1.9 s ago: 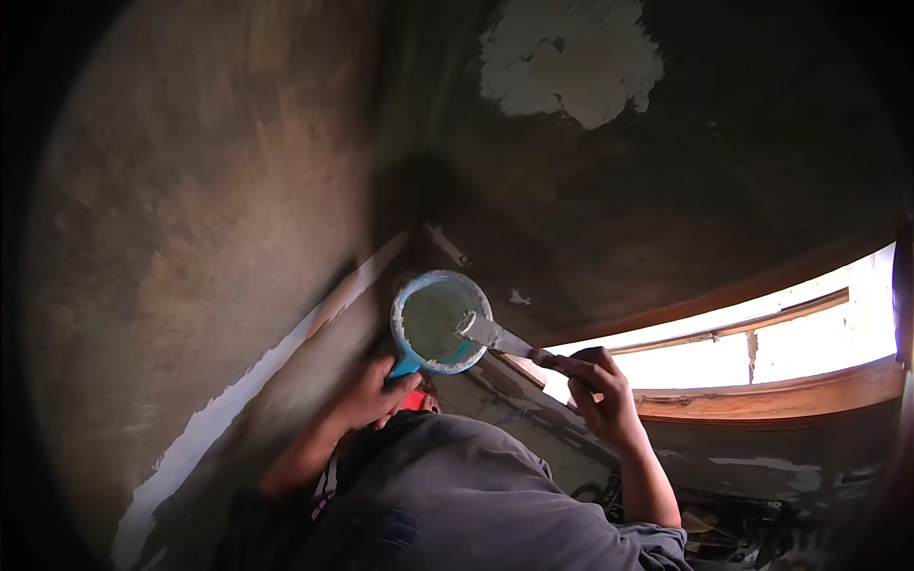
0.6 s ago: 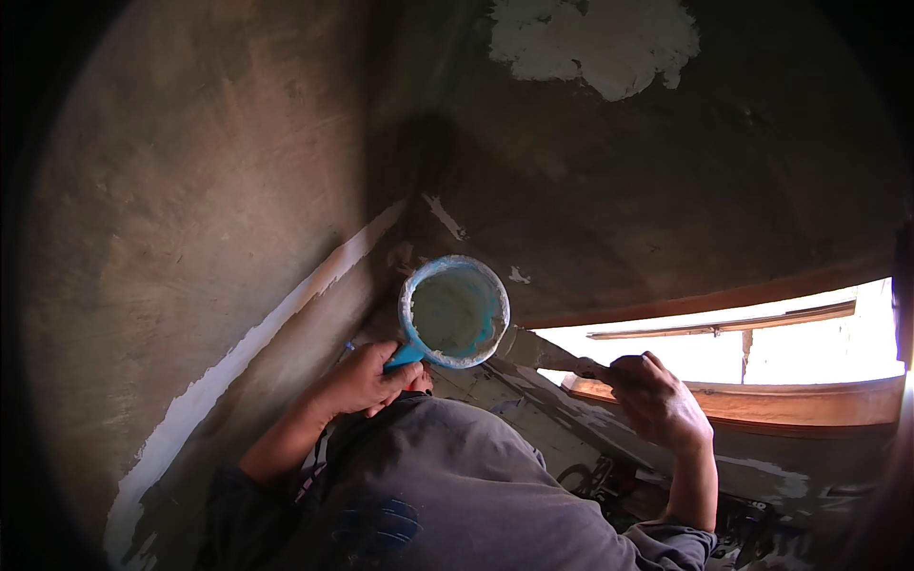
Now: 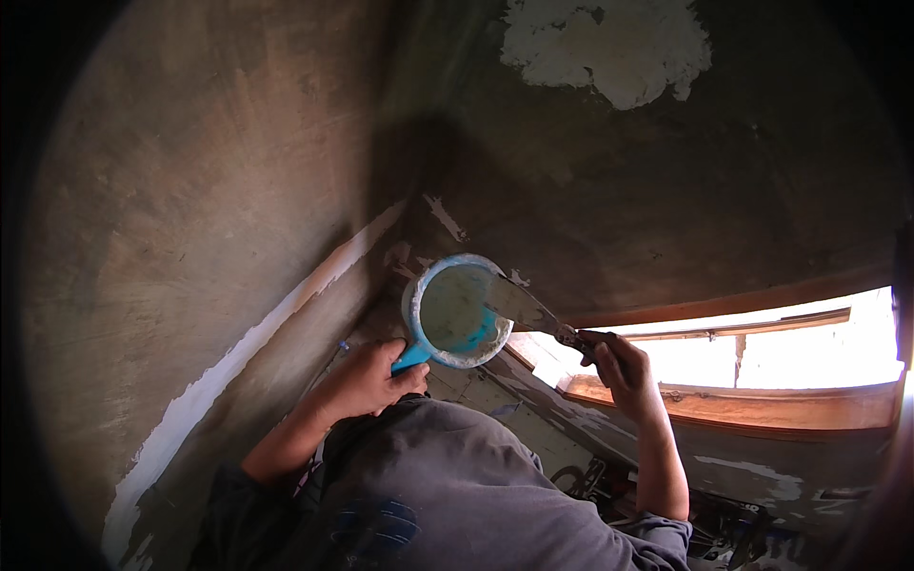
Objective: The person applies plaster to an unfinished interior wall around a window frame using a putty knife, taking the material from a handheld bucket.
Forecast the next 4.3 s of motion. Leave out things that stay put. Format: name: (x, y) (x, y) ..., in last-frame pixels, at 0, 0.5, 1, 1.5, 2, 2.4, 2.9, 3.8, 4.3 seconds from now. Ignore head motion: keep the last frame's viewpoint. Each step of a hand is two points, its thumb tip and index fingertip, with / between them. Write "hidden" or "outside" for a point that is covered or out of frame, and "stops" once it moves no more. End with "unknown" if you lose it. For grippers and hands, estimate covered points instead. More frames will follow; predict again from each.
blue plastic plaster bucket with handle: (457, 311) (453, 313) (455, 312) (455, 313) (461, 323) (458, 325) (461, 327) (459, 332) (454, 323)
putty knife with dark handle: (550, 324) (563, 321) (535, 329) (529, 350) (522, 358) (513, 361) (520, 350) (514, 363) (515, 350)
left hand: (428, 370)/(410, 378) (424, 371)/(402, 375) (423, 371)/(399, 365) (430, 368)/(406, 359) (433, 375)/(412, 363) (432, 376)/(410, 366) (436, 378)/(411, 367) (433, 380)/(416, 363) (425, 367)/(408, 359)
right hand: (599, 347)/(586, 343) (619, 353)/(605, 333) (590, 355)/(579, 333) (573, 355)/(563, 353) (564, 356)/(553, 356) (564, 360)/(544, 366) (558, 356)/(547, 357) (550, 364)/(544, 364) (562, 357)/(549, 366)

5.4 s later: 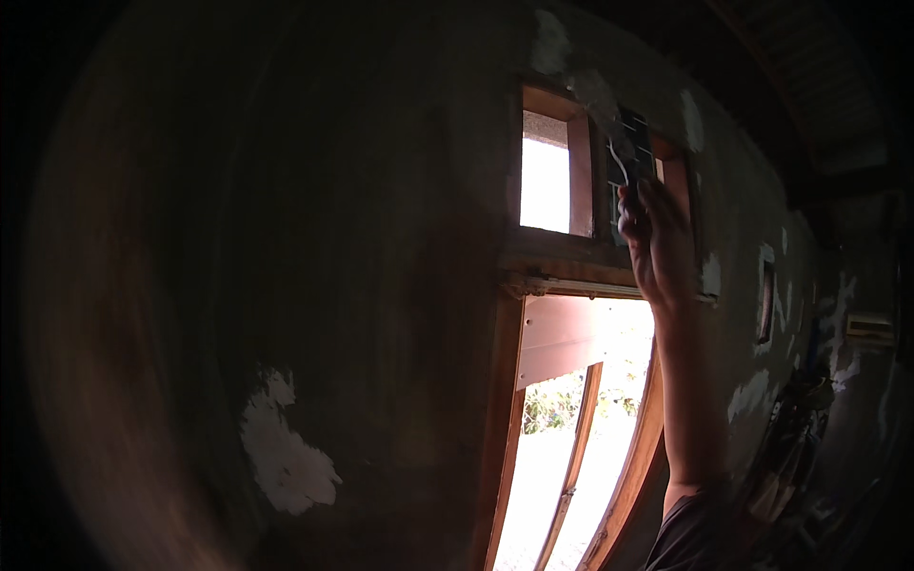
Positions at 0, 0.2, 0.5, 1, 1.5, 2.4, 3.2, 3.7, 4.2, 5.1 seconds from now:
putty knife with dark handle: (618, 147) (614, 83) (593, 58) (568, 34) (560, 26) (570, 29) (578, 57) (576, 41) (574, 82) (576, 95)
right hand: (644, 182)/(630, 177) (628, 106)/(618, 104) (594, 75)/(588, 83) (581, 43)/(584, 37) (570, 49)/(568, 31) (580, 39)/(579, 28) (592, 69)/(587, 56) (584, 51)/(580, 42) (586, 94)/(584, 78) (597, 115)/(593, 93)

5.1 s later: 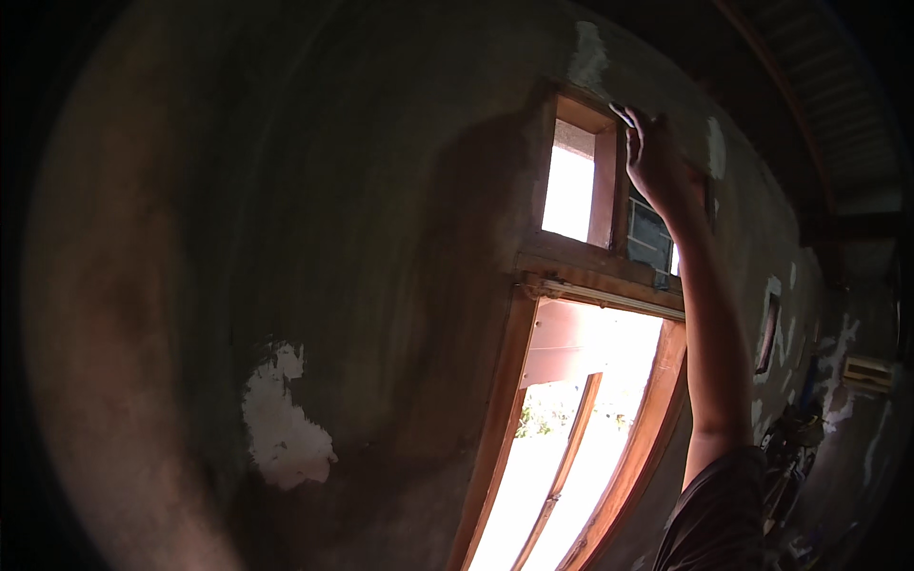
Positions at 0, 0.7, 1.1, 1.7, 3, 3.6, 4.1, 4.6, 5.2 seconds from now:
putty knife with dark handle: (613, 108) (507, 363) (359, 483) (369, 550) outside outside outside outside (338, 507)
right hand: (631, 130)/(629, 108) (552, 413)/(531, 390) (412, 518)/(389, 498) (421, 560)/(409, 554) outside outside outside outside (383, 525)/(380, 524)

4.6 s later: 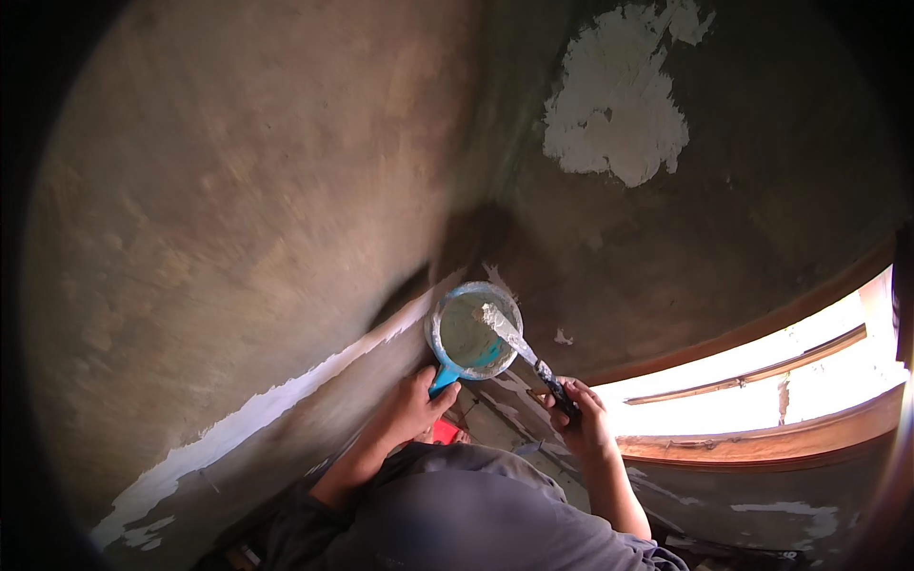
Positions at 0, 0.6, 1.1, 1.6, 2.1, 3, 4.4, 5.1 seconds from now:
blue plastic plaster bucket with handle: (474, 331) (478, 338) (478, 345) (479, 349) (481, 351) (483, 356) stops
putty knife with dark handle: (530, 357) (625, 230) (710, 53) (691, 23) (694, 18) outside outside outside
left hand: (456, 387)/(436, 391) (461, 390)/(439, 396) (464, 397)/(445, 403) (466, 399)/(449, 406) (466, 401)/(449, 407) (469, 404)/(454, 409) (467, 399)/(458, 401) (469, 402)/(464, 400)
right hand: (571, 385)/(555, 381) (665, 288)/(656, 283) (766, 88)/(750, 99) (744, 44)/(725, 53) (737, 34)/(729, 46) (746, 12)/(738, 30) (754, 11)/outside outside

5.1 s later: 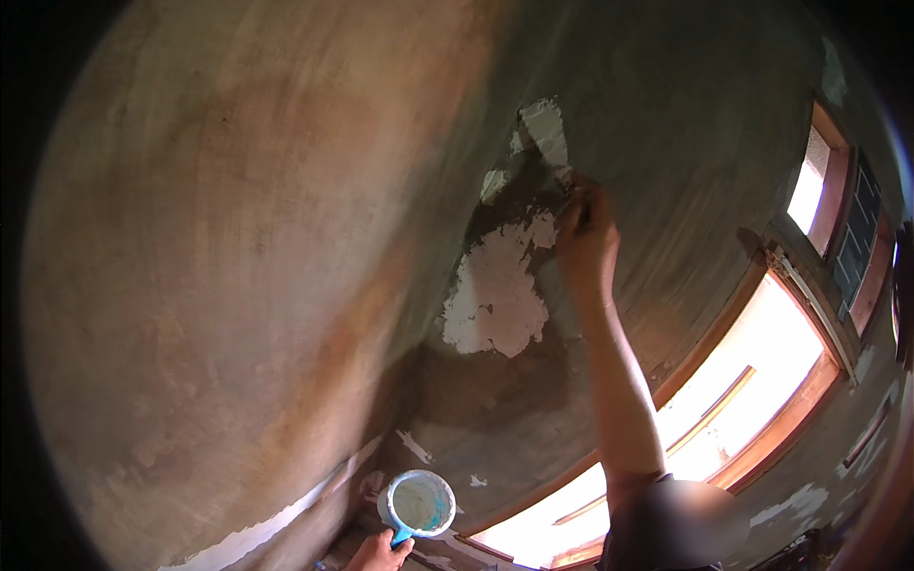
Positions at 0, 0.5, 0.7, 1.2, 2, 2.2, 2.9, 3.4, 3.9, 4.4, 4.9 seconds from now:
putty knife with dark handle: (560, 164) (567, 151) (558, 124) (561, 162) (548, 181) (517, 239) (487, 266) (524, 233) (514, 216) (496, 255) (535, 235)
left hand: (409, 542)/(403, 543) (408, 540)/(399, 543) (410, 540)/(401, 542) (411, 542)/(404, 544) (410, 545)/(402, 548) (411, 546)/(403, 548) (414, 548)/(415, 552) stops
right hand: (574, 198)/(571, 181) (570, 183)/(577, 163) (558, 155)/(572, 134) (557, 202)/(571, 171) (544, 225)/(556, 195) (522, 276)/(536, 246) (479, 307)/(497, 280) (521, 278)/(541, 248) (521, 269)/(530, 236) (506, 308)/(510, 276) (542, 282)/(549, 254)

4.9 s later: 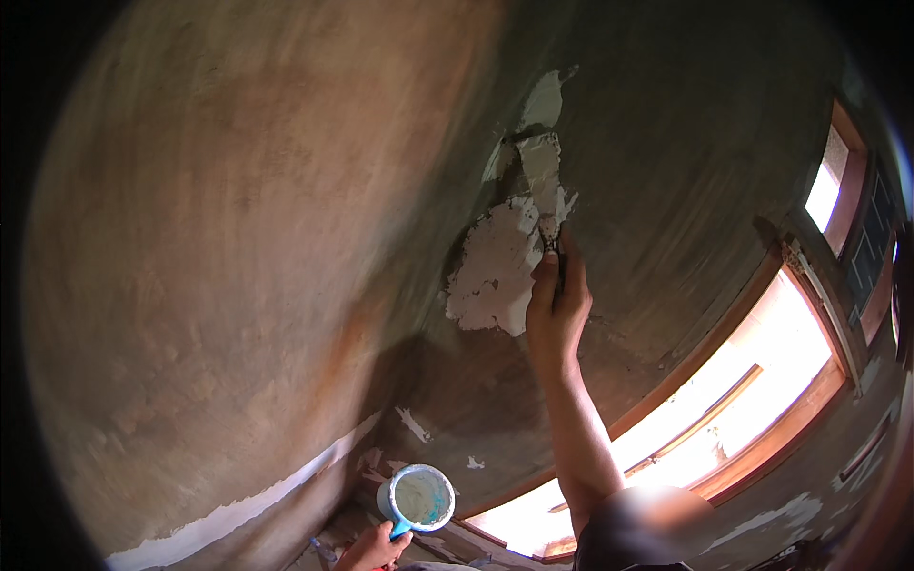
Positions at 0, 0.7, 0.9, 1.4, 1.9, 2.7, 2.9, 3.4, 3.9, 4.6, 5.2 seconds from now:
blue plastic plaster bucket with handle: (418, 498) (412, 497) (411, 497) (414, 500) (413, 501) (411, 502) (407, 506) (394, 512) (394, 509) (388, 503) (396, 506)
putty knife with dark handle: (547, 210) (501, 260) (524, 232) (511, 248) (551, 182) (499, 283) (488, 310) (429, 299) (436, 292) (464, 426) (451, 455)
left hand: (411, 536)/(408, 542) (405, 535)/(405, 540) (404, 537)/(402, 540) (405, 538)/(400, 544) (403, 538)/(393, 539) (404, 540)/(389, 546) (399, 544)/(383, 549) (390, 550)/(373, 552) (389, 550)/(373, 550) (386, 545)/(373, 551) (391, 545)/(382, 550)
right hand: (553, 259)/(562, 231) (505, 298)/(517, 274) (521, 276)/(536, 249) (514, 283)/(528, 258) (565, 226)/(571, 196) (512, 328)/(517, 298) (489, 349)/(498, 319) (420, 346)/(434, 315) (427, 344)/(441, 313) (476, 457)/(478, 436) (463, 481)/(468, 461)

